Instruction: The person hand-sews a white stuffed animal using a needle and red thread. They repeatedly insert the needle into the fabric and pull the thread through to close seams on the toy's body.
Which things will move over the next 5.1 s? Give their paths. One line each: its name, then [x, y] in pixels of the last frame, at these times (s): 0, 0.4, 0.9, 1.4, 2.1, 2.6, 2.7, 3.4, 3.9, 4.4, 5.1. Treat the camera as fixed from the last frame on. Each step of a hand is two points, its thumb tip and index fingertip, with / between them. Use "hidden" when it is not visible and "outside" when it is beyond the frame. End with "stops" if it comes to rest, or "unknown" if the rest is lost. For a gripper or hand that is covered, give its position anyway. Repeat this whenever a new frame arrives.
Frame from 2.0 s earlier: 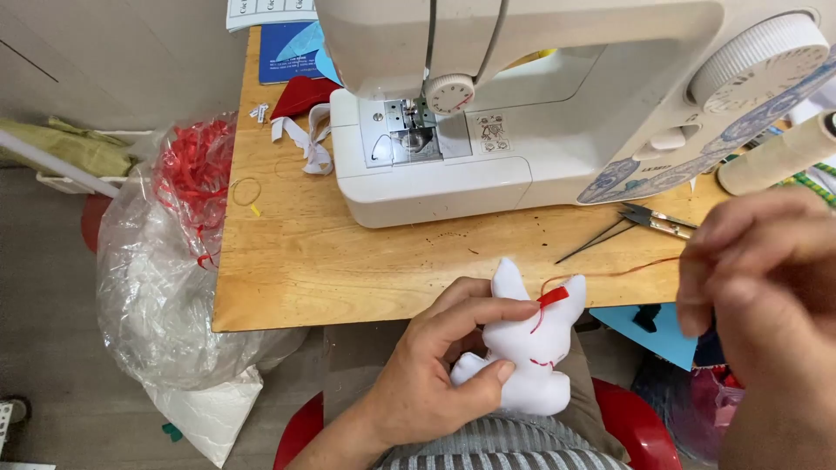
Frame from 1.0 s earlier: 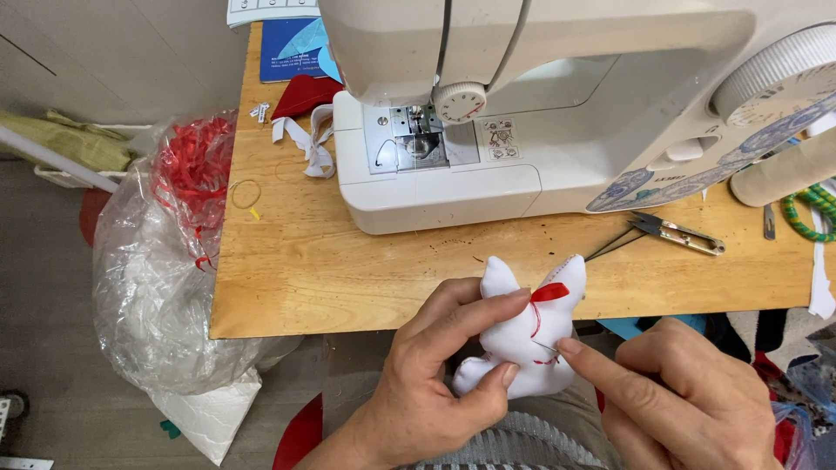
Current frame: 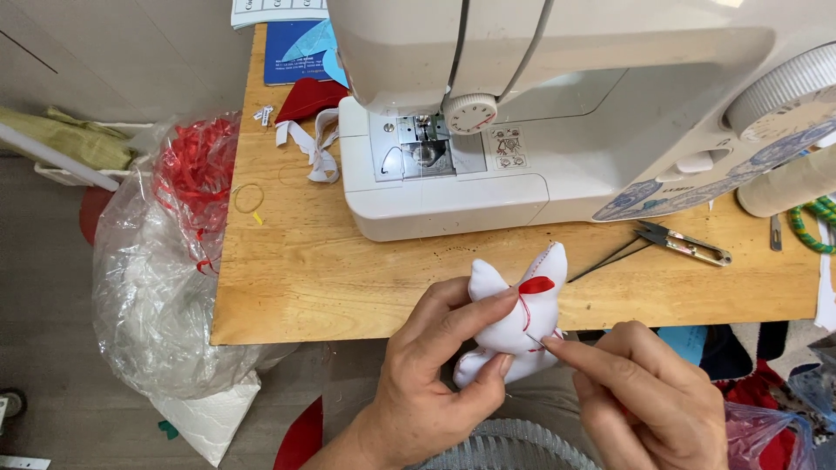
sewing needle with red thread: [536, 341] [533, 339] [534, 340] [546, 344] [537, 338] [534, 338] [534, 338] [523, 335] [519, 323] [527, 328] [487, 322]
left hand: [503, 350]/[507, 299] [501, 346]/[500, 295] [506, 350]/[499, 297] [506, 351]/[503, 297] [504, 348]/[501, 296] [506, 350]/[497, 297] [503, 347]/[500, 296] [496, 331]/[497, 301] [516, 348]/[505, 285] [511, 348]/[502, 279] [494, 352]/[489, 284]
right hand: [578, 365]/[546, 342] [570, 366]/[546, 338] [570, 368]/[550, 343] [594, 369]/[568, 344] [581, 359]/[552, 341] [577, 364]/[555, 340] [575, 362]/[555, 341] [563, 355]/[542, 337] [552, 350]/[549, 341] [575, 347]/[559, 334] [570, 376]/[542, 244]

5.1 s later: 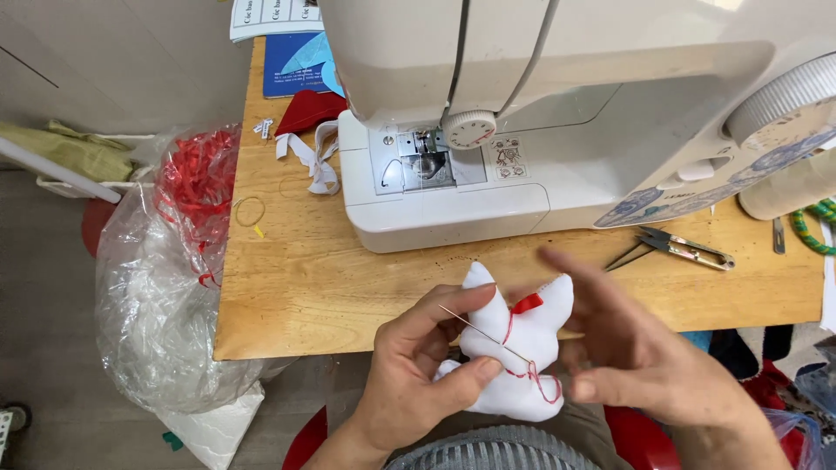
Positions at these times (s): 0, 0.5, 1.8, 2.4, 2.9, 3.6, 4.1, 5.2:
white stuffed animal with red ribbon: [512, 347] [486, 354] [479, 358] [492, 365] [494, 365] [492, 357] [483, 356] [495, 369]
sewing needle with red thread: [486, 334] [464, 344] [494, 312] [746, 336] [570, 375] [529, 355] [532, 358] [726, 308]
left hand: [493, 364]/[487, 296] [470, 373]/[471, 306] [479, 368]/[497, 295] [480, 371]/[492, 290] [484, 374]/[491, 285] [481, 368]/[482, 281] [485, 374]/[481, 284] [485, 380]/[493, 290]
right hand: [570, 389]/[539, 254] [568, 319]/[563, 333] [521, 306]/[512, 314] [779, 400]/[678, 330] [636, 339]/[578, 337] [577, 349]/[546, 338] [551, 387]/[529, 329] [777, 312]/[677, 292]

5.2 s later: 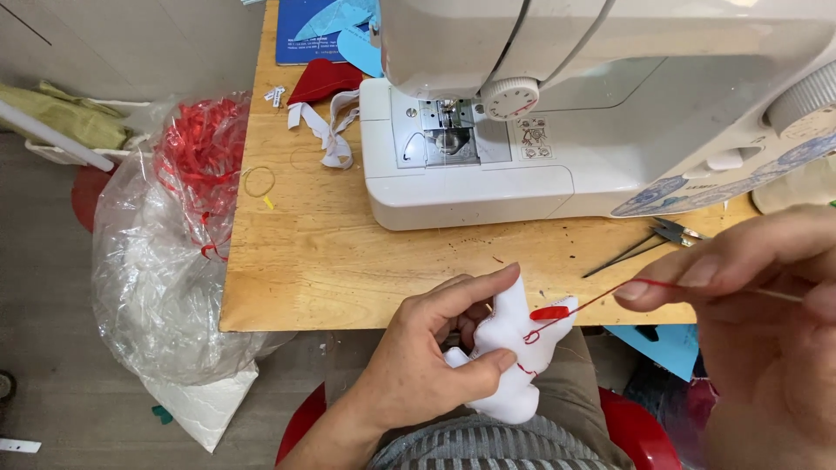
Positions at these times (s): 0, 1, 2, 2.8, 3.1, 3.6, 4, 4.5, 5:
white stuffed animal with red ribbon: [516, 349] [516, 342] [531, 349] [522, 310] [513, 302] [505, 274] stops
sewing needle with red thread: [771, 292] hidden [611, 320] [536, 336] [531, 329] [522, 316] [516, 306] [514, 309] [516, 316]
left hand: [505, 359]/[517, 270] [503, 346]/[497, 261] [519, 365]/[511, 268] [514, 336]/[496, 287] [505, 326]/[488, 283] [504, 307]/[468, 275] [512, 307]/[474, 281] stops
right hand: [831, 297]/[715, 277] outside/[817, 389] [626, 326]/[585, 322] [561, 349]/[552, 347] [628, 333]/[624, 320] [589, 401]/[583, 406] [536, 338]/[529, 324] [535, 344]/[527, 334] [529, 346]/[525, 341]

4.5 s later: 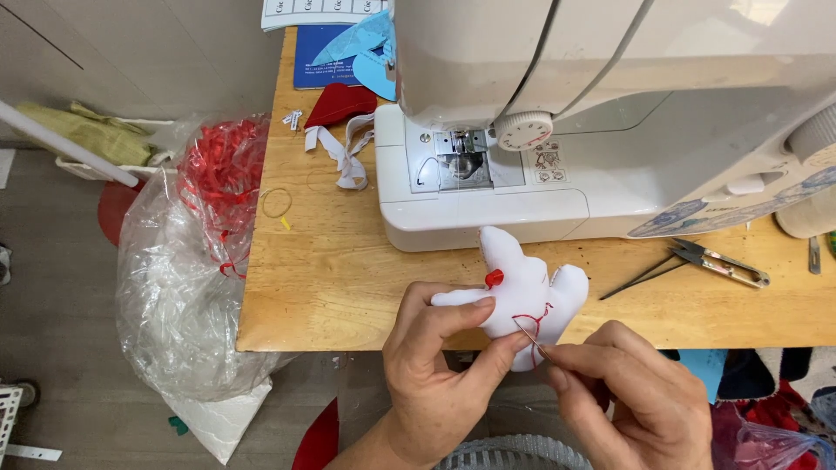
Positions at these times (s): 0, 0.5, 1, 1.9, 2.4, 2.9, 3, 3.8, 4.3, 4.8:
white stuffed animal with red ribbon: [521, 298] [522, 298] [527, 298] [527, 300] [532, 299] [535, 299] [533, 297] [553, 347] [530, 320] [518, 308]
sewing needle with red thread: [528, 333] [530, 340] [533, 336] [532, 335] [530, 322] [537, 310] [534, 309] [606, 275] [557, 340] [558, 335]
left hand: [524, 329]/[485, 311] [520, 329]/[484, 310] [524, 331]/[488, 305] [527, 337]/[491, 313] [523, 336]/[501, 312] [523, 333]/[511, 315] [521, 330]/[510, 309] [534, 353]/[530, 318] [523, 331]/[511, 298] [513, 319]/[504, 295]
right hand: [550, 369]/[541, 359] [543, 370]/[539, 366] [547, 367]/[537, 353] [546, 362]/[536, 351] [547, 360]/[543, 350] [541, 360]/[554, 349] [535, 358]/[549, 349] [615, 263]/[613, 274] [579, 332]/[571, 332] [575, 335]/[570, 361]

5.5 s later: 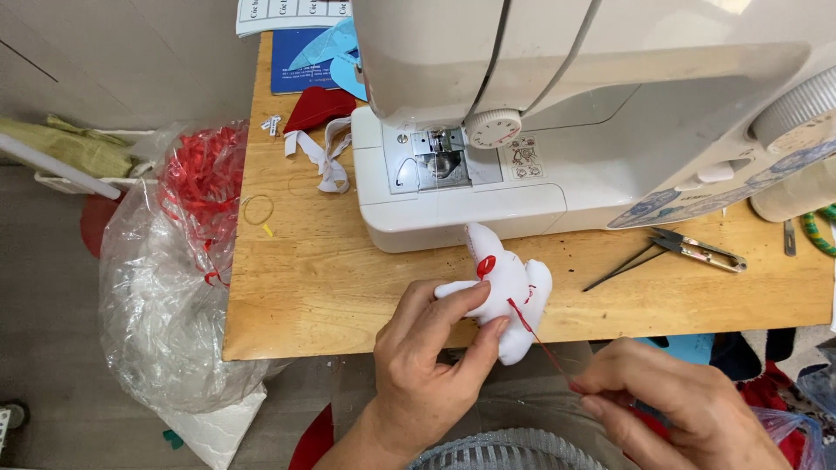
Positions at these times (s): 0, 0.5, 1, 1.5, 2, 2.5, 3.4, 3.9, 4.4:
white stuffed animal with red ribbon: [504, 292] [531, 314] [539, 322] [541, 334] [524, 318] [523, 317] [530, 318] [523, 301] [518, 299]
sewing needle with red thread: [575, 384] [782, 336] [761, 260] [706, 225] [751, 240] [784, 206] [587, 315] [549, 342] [544, 342]
left hand: [499, 313]/[483, 290] [520, 333]/[509, 301] [523, 341]/[521, 313] [511, 339]/[522, 306] [537, 341]/[514, 289] [525, 337]/[511, 293] [525, 328]/[513, 274] [495, 306]/[500, 256] [491, 311]/[493, 256]
right hand: [584, 403]/[576, 391] [713, 343]/[701, 328] [749, 268]/[730, 253] [654, 256]/[646, 246] [665, 276]/[664, 264] [715, 239]/[717, 233] [604, 327]/[590, 323] [573, 365]/[564, 347] [566, 360]/[561, 347]

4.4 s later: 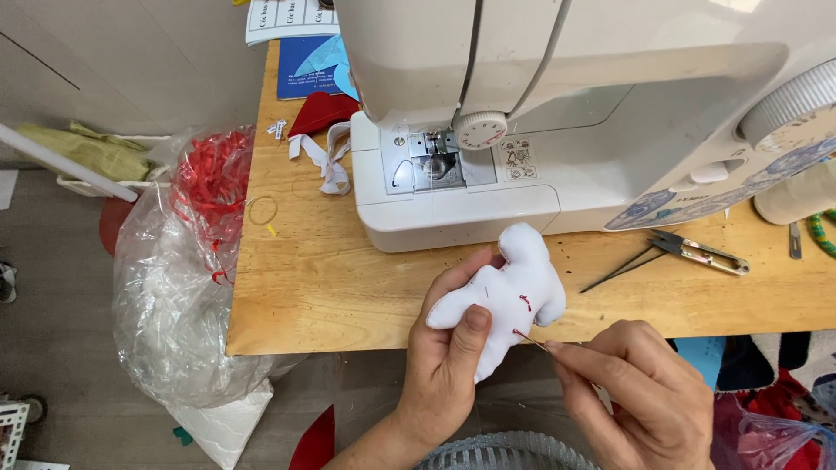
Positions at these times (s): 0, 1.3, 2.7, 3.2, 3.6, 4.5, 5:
sewing needle with red thread: [534, 342] [516, 341] [514, 337] stops
left hand: [479, 310]/[485, 257] [455, 305]/[478, 263] [465, 308]/[478, 268] [466, 307]/[478, 267] [466, 308]/[480, 267] [467, 302]/[481, 261] [468, 300]/[481, 262]
right hand: [556, 360]/[550, 347] [529, 364]/[518, 340] [526, 355]/[522, 343] [524, 353]/[521, 342] stops

